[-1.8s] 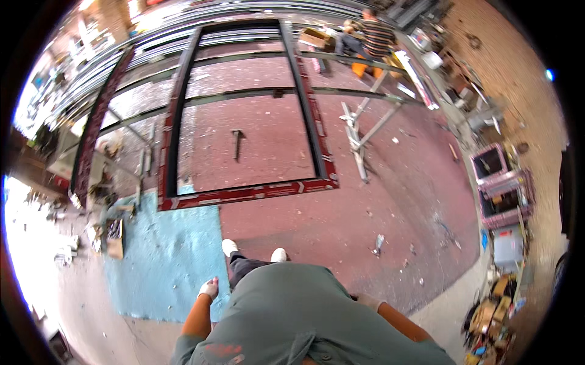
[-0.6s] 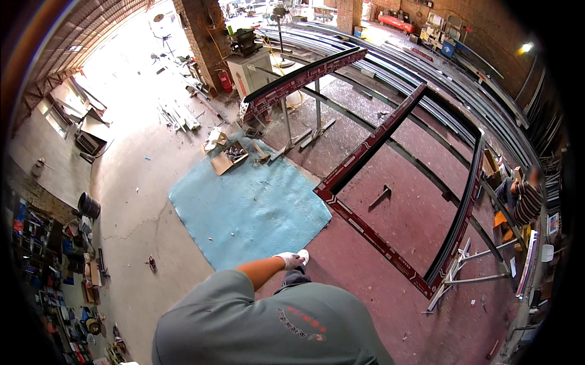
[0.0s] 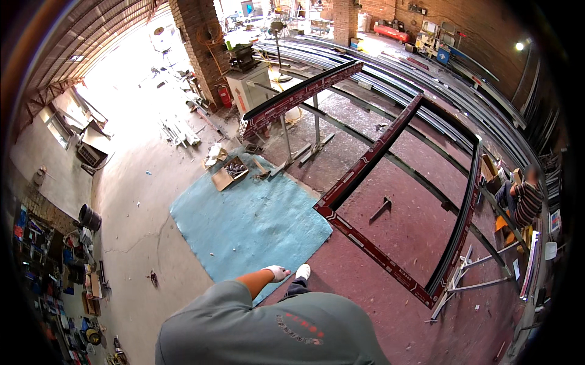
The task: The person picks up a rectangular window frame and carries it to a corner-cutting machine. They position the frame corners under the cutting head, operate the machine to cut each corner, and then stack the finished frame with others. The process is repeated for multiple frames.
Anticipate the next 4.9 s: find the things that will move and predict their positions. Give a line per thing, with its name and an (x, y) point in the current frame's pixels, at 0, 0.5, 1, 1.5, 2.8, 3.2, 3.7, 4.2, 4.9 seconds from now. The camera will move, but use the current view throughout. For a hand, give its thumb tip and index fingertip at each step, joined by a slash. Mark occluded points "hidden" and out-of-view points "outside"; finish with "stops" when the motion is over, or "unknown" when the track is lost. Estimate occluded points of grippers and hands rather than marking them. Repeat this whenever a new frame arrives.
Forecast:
left hand: (291, 271)/(285, 272) (297, 277)/(292, 276) (293, 265)/(288, 262) (274, 264)/(272, 263) (284, 267)/(286, 265) (276, 266)/(281, 266) (290, 271)/(287, 269) (294, 275)/(291, 271) (334, 277)/(334, 273)
right hand: (349, 320)/(354, 314) (345, 336)/(350, 328) (332, 364)/(337, 353) outside/(337, 345) (335, 348)/(338, 342) (333, 347)/(329, 348) (337, 349)/(337, 350) (342, 356)/(336, 353) (361, 354)/(353, 351)

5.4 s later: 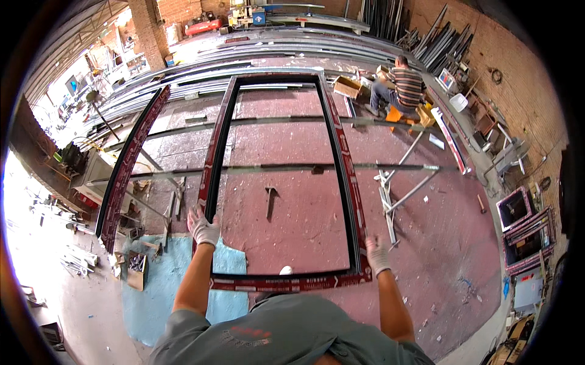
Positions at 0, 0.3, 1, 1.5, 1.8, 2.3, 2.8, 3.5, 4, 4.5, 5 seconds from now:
black window frame with red tape: (282, 173) (279, 160) (302, 153) (413, 123) (494, 209) (476, 318) (447, 338) (432, 332) (457, 323) (485, 318) (500, 315)
left hand: (214, 219)/(196, 207) (217, 189)/(204, 188) (219, 170)/(209, 171) (274, 121)/(264, 127) (379, 141)/(370, 133) (443, 234)/(443, 222) (437, 267)/(439, 258) (416, 277)/(415, 274) (442, 282)/(436, 275) (477, 279)/(470, 274) (489, 281)/(483, 277)
right hand: (365, 239)/(374, 234) (349, 216)/(368, 210) (356, 215)/(363, 214) (439, 258)/(447, 248) (478, 312)/(484, 308) outside outside outside outside (438, 364)/outside (473, 353)/(462, 362)

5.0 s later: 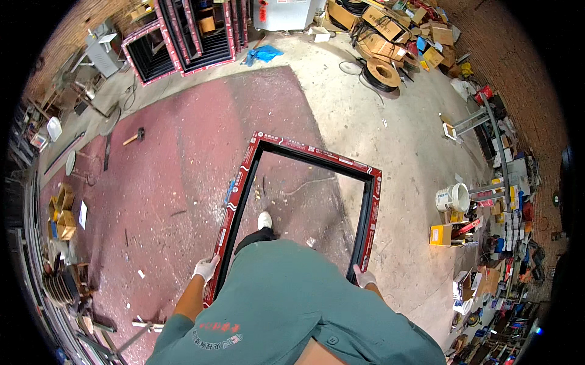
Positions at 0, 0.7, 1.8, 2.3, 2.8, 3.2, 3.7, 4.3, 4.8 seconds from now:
black window frame with red tape: (294, 228) (303, 89) (306, 12) outside outside outside outside outside outside
left hand: (216, 256)/(211, 260) (238, 91)/(227, 103) (265, 0)/(259, 7) outside outside outside outside outside outside
right hand: (354, 264)/(362, 273) (362, 138)/(362, 159) (355, 48)/(354, 60) (346, 10)/(345, 20) (335, 3)/(334, 10) (333, 1)/(333, 9) (336, 5)/(335, 14) (330, 2)/(331, 9) (329, 1)/(332, 8)

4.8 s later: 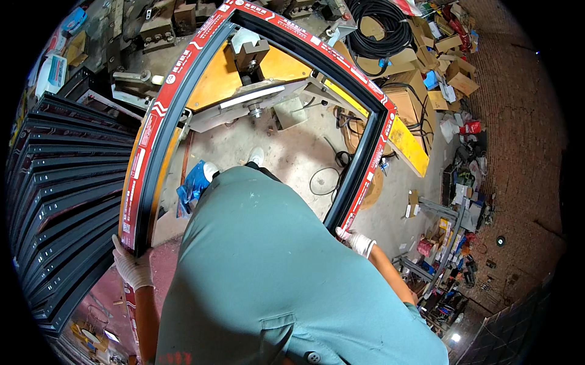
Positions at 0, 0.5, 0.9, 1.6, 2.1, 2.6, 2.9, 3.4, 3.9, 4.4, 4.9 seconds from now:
black window frame with red tape: (256, 160) (245, 162) (223, 184) (246, 146) (253, 111) (250, 94) (250, 89) (248, 89) (249, 93) (255, 107) (257, 111)
left hand: (147, 252)/(111, 236) (152, 245)/(127, 232) (155, 252)/(116, 237) (177, 139)/(153, 113) (212, 51)/(187, 50) (213, 57)/(194, 53) (214, 53)/(195, 49) (212, 52)/(194, 51) (220, 40)/(199, 38) outside outside
right hand: (336, 230)/(334, 235) (336, 230)/(333, 229) (339, 227)/(339, 233) (337, 115)/(343, 104) (276, 49)/(290, 37) (279, 50)/(296, 43) (282, 50)/(299, 43) (280, 49)/(296, 40) (279, 45)/(292, 37) stops

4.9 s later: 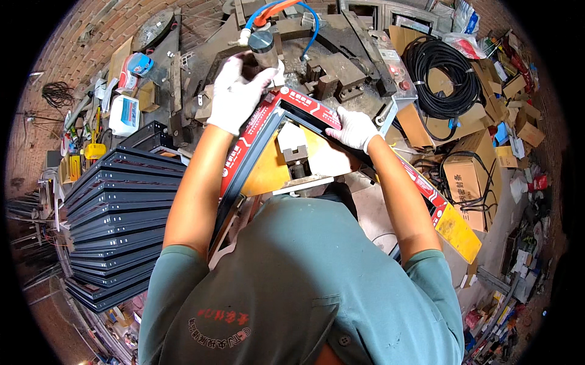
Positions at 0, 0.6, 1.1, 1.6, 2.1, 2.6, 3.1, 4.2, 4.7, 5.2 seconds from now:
black window frame with red tape: (306, 201) (299, 197) (298, 191) (293, 188) (297, 190) (297, 210) (296, 210) (292, 221) stops
left hand: (269, 75)/(253, 61) (259, 146)/(253, 138) (259, 150)/(246, 140) (260, 151)/(246, 144) (261, 149)/(247, 142) (265, 143)/(249, 135) (265, 142)/(248, 134) (267, 140)/(253, 136) stops

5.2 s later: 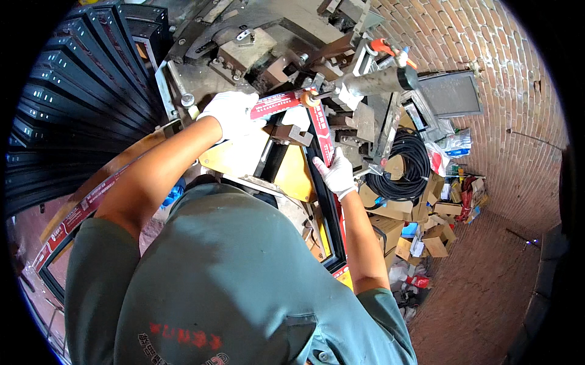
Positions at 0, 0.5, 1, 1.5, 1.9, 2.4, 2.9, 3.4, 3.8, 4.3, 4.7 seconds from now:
black window frame with red tape: (224, 214) (259, 197) (264, 194) (171, 223) (154, 226) (123, 264) (175, 286) (238, 296) (252, 272) (261, 257) (258, 247)
metal clamp cylinder on swing arm: (379, 82) (361, 79) (327, 16) (313, 34) stops
left hand: (263, 123)/(249, 103) (329, 93)/(327, 61) (301, 16)/(278, 2) (118, 184)/(106, 173) (61, 281)/(57, 288) (73, 303)/(79, 311) (74, 307)/(73, 302) (72, 271)/(60, 266) (146, 160)/(102, 133) (200, 114)/(165, 91) (204, 114)/(171, 92)
right hand: (314, 160)/(330, 156) (307, 157)/(322, 153) (307, 157)/(320, 153) (319, 151)/(335, 139) (329, 139)/(348, 129) (347, 136)/(362, 127) (405, 208)/(417, 202) (378, 308)/(382, 307) (335, 334)/(337, 336) (330, 332)/(330, 335) (331, 327)/(332, 331)

